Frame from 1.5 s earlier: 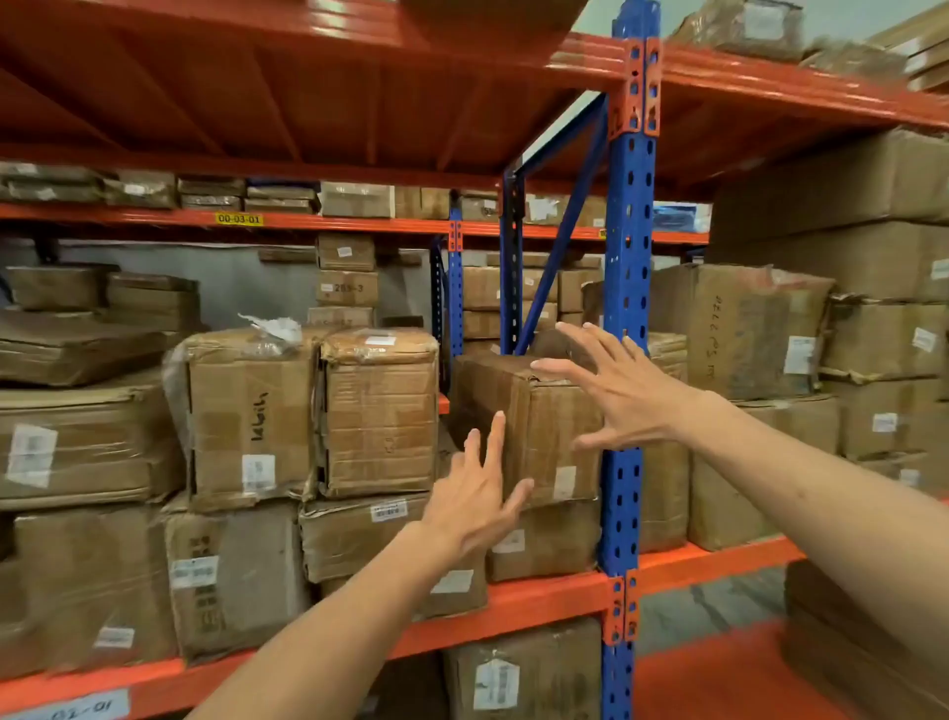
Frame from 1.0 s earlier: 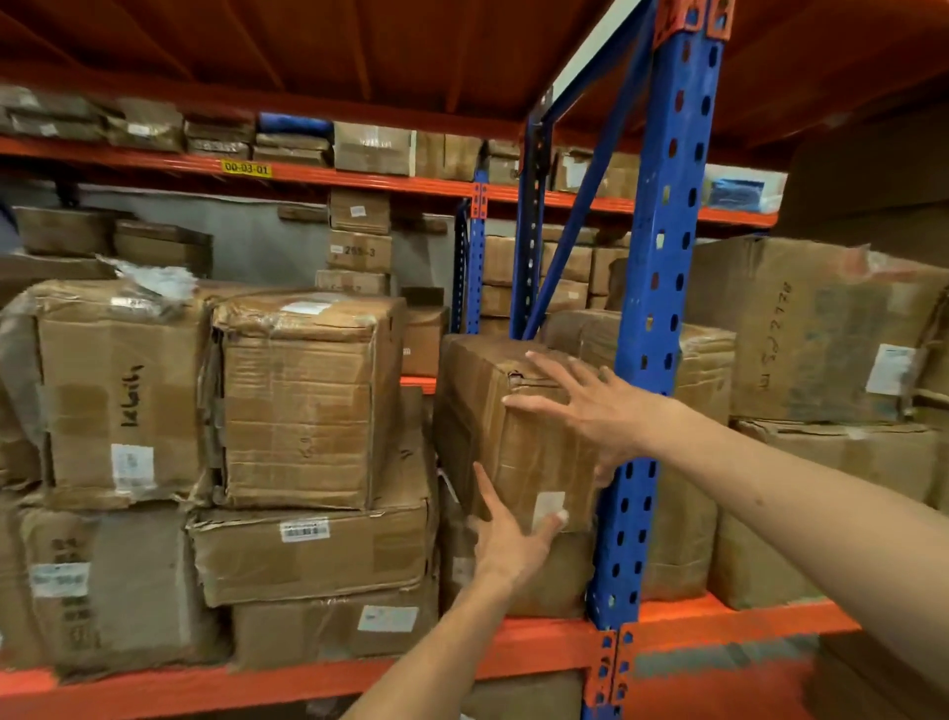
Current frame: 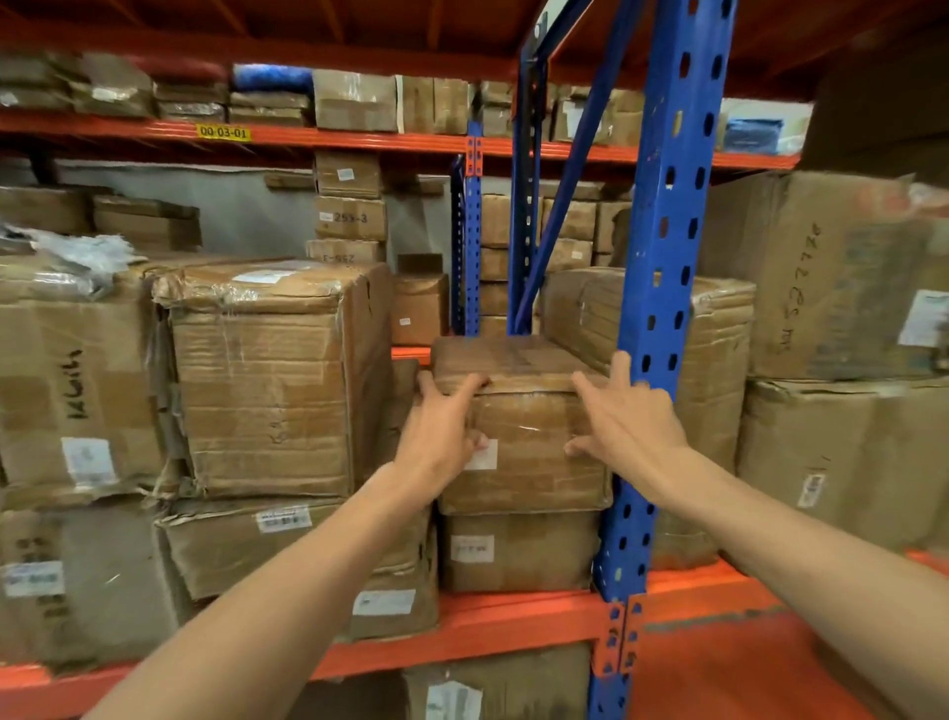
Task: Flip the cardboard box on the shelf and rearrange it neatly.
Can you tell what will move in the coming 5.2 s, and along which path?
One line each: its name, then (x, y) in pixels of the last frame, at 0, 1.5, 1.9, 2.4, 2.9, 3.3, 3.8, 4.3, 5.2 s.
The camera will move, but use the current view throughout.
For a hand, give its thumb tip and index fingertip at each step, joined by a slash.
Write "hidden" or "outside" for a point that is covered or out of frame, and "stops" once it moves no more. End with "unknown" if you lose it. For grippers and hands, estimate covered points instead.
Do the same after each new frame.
creased cardboard box with faint red writing: (274, 383) (286, 388) (348, 373) (378, 346) (530, 322) (524, 321) (493, 323) stops
cardboard box marked 'lebih': (74, 383) (74, 383) (74, 383) (74, 383) (74, 383) (74, 383) (74, 383) (79, 387) (310, 405)
left hand: (483, 440)/(489, 377) (271, 435)/(192, 417) (315, 433)/(220, 371) (339, 383)/(304, 316) (498, 325)/(490, 261) (494, 324)/(488, 257) (331, 393)/(298, 308) (80, 434)/outside (281, 450)/(276, 348)
right hand: (564, 449)/(588, 378) (213, 324)/(191, 235) (336, 320)/(306, 237) (410, 323)/(431, 262) (599, 296)/(612, 254) (590, 288)/(593, 260) (264, 310)/(250, 195) (46, 386)/outside (352, 406)/(393, 344)

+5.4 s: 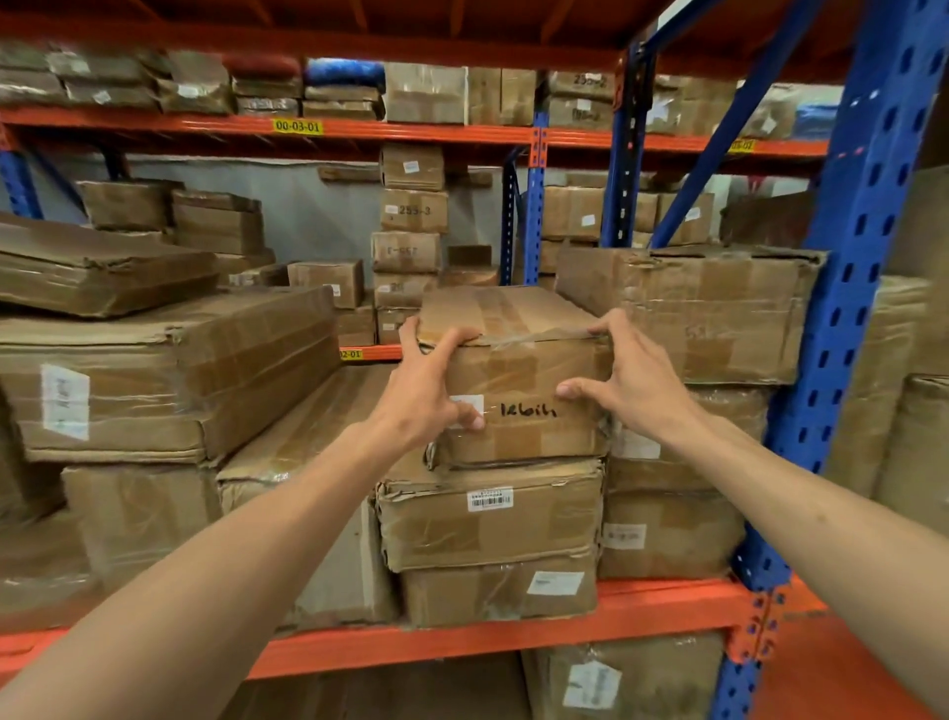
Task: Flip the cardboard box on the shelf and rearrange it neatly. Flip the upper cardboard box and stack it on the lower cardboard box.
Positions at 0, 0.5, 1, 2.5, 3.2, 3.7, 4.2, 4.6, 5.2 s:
long flat cardboard box marked 6492: (96, 270) (96, 270) (96, 270) (39, 266) (120, 282) (66, 296) (105, 295) (109, 263) (137, 139)
left hand: (483, 427)/(478, 338) (482, 434)/(472, 339) (480, 440)/(430, 311) outside outside outside outside/(33, 250) (0, 250)/(4, 226) (29, 143)/(10, 57)
right hand: (554, 390)/(583, 338) (564, 392)/(585, 340) (539, 378)/(555, 320) (100, 307)/(130, 263) outside (94, 310)/(74, 276) (52, 309)/(128, 267) (74, 264)/(117, 253) (104, 20)/outside

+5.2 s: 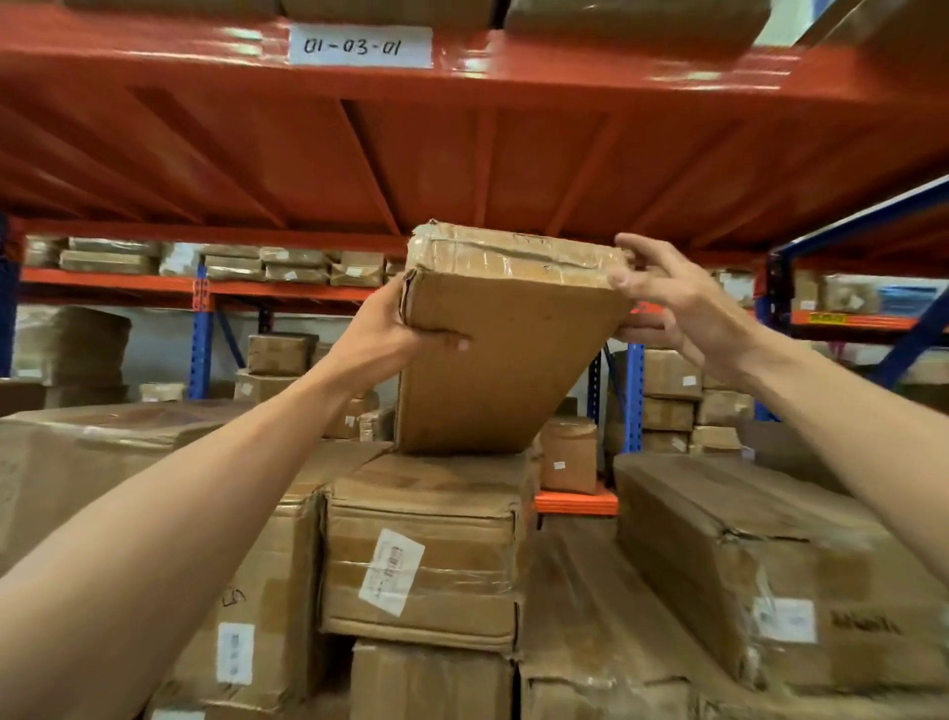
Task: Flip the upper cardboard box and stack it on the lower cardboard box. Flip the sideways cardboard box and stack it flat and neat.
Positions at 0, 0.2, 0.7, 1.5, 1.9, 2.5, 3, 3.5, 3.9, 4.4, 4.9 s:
long flat cardboard box marked 6492: (497, 338) (539, 309) (620, 348) (693, 427) (799, 477) (777, 482) (810, 475) stops
cardboard box with slanted white label: (426, 561) (426, 561) (426, 561) (426, 561) (426, 561) (426, 561) (426, 561) (432, 555) (445, 551) (538, 511) (640, 526)
left hand: (465, 348)/(450, 288) (550, 273)/(517, 219) (653, 233)/(591, 211) (642, 389)/(659, 401) (853, 522)/(724, 435) (823, 530)/(746, 452) (642, 465)/(565, 417) (403, 595)/(373, 475) (414, 591)/(388, 464) (525, 508)/(464, 431) (670, 592)/(573, 460)
right hand: (604, 280)/(607, 245) (605, 416)/(647, 348) (676, 386)/(682, 394) (773, 429)/(784, 384) (899, 490)/(910, 452) (915, 504)/(904, 460) (770, 487)/(773, 435) (463, 552)/(464, 457) (481, 541)/(478, 486) (604, 545)/(606, 510) (686, 610)/(700, 585)

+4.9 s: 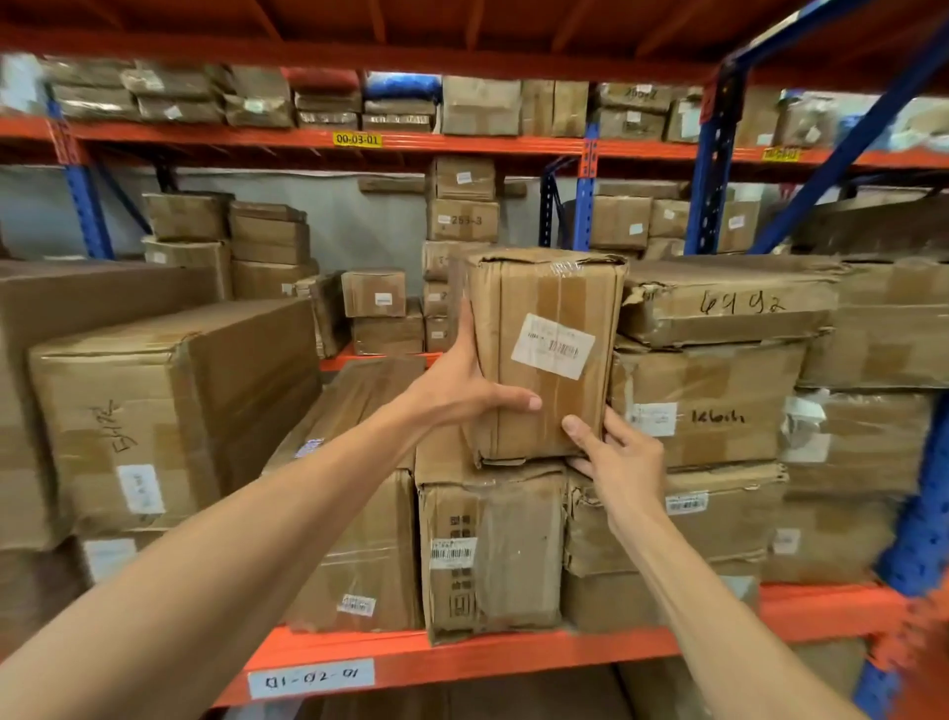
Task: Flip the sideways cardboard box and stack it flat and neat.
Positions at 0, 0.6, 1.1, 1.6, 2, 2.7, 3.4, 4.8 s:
cardboard box with slanted white label: (541, 356) (536, 358) (544, 360) (540, 361) (480, 348) stops
cardboard box marked 5472: (156, 416) (156, 416) (156, 416) (156, 416) (156, 416) (170, 416) (237, 401) (382, 387)
left hand: (543, 404)/(468, 294) (540, 416)/(478, 310) (547, 388)/(532, 258) (530, 405)/(508, 259) (200, 356)/(131, 255) (166, 477)/(91, 461) (174, 440)/(153, 380) (315, 422)/(297, 334)
right hand: (564, 420)/(583, 400) (585, 428)/(606, 410) (584, 404)/(619, 329) (566, 375)/(593, 292) (248, 343)/(267, 269) (129, 360)/(137, 311) (232, 401)/(240, 307) (410, 425)/(420, 323)

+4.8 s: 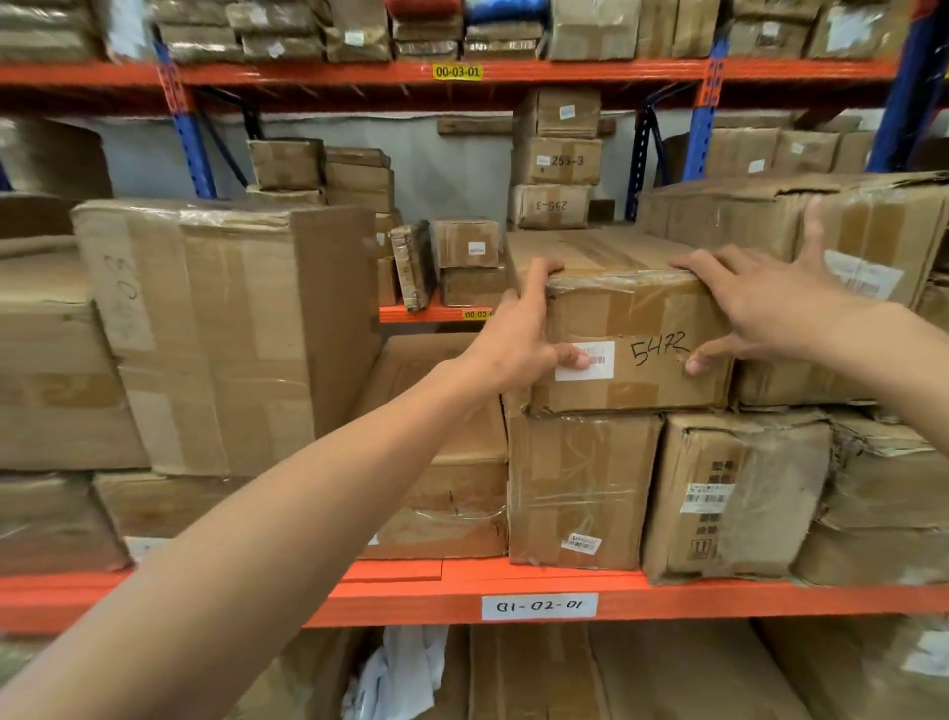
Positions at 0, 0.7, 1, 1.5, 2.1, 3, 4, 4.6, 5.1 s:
cardboard box marked 5472: (623, 330) (604, 295) stops
large cardboard box marked 3503: (215, 338) (215, 338) (227, 347) (242, 347) (340, 336) (360, 354) (384, 368) (386, 364) (384, 360)
left hand: (589, 362)/(559, 270) (349, 415)/(244, 339) (259, 425)/(105, 367) (253, 434)/(103, 369) (277, 393)/(212, 327) (282, 385)/(258, 306) (306, 354)/(300, 300) (307, 355)/(299, 301) (227, 396)/(207, 315)
right hand: (675, 368)/(675, 260) (413, 356)/(395, 239) (226, 325)/(182, 192) (122, 314)/(94, 210) (285, 281)/(334, 201) (363, 304)/(432, 265) (439, 358)/(454, 299) (440, 347)/(456, 293) (408, 370)/(432, 303)

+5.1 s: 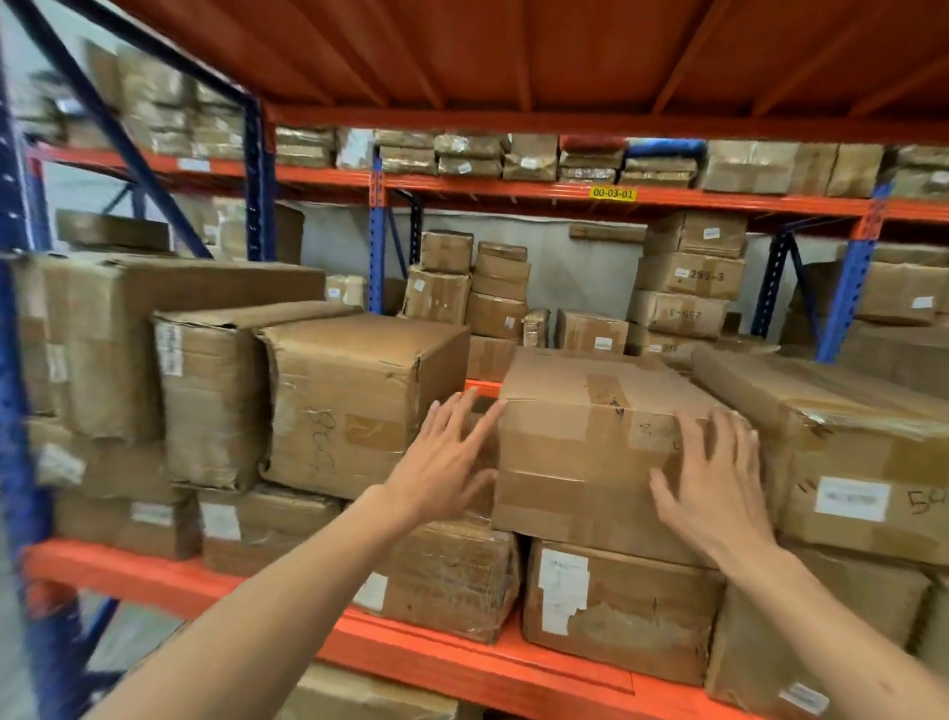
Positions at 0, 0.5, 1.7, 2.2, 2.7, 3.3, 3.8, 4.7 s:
cardboard box marked 1028: (356, 404) (356, 404) (379, 401) (387, 418) (409, 421) (406, 420) (411, 420) (384, 388)
narrow cardboard box with barcode label: (215, 398) (215, 398) (215, 398) (215, 398) (215, 398) (215, 398) (215, 398) (249, 405)
left hand: (498, 464)/(496, 393) (309, 474)/(251, 439) (338, 414)/(325, 379) (368, 402)/(380, 341) (393, 400)/(401, 343) (400, 397)/(401, 344) (371, 417)/(358, 347) (211, 445)/(178, 429)
right hand: (654, 470)/(682, 413) (394, 430)/(403, 370) (350, 396)/(355, 307) (384, 422)/(459, 359) (413, 418)/(489, 372) (407, 411)/(454, 353) (396, 410)/(465, 348) (174, 384)/(169, 309)

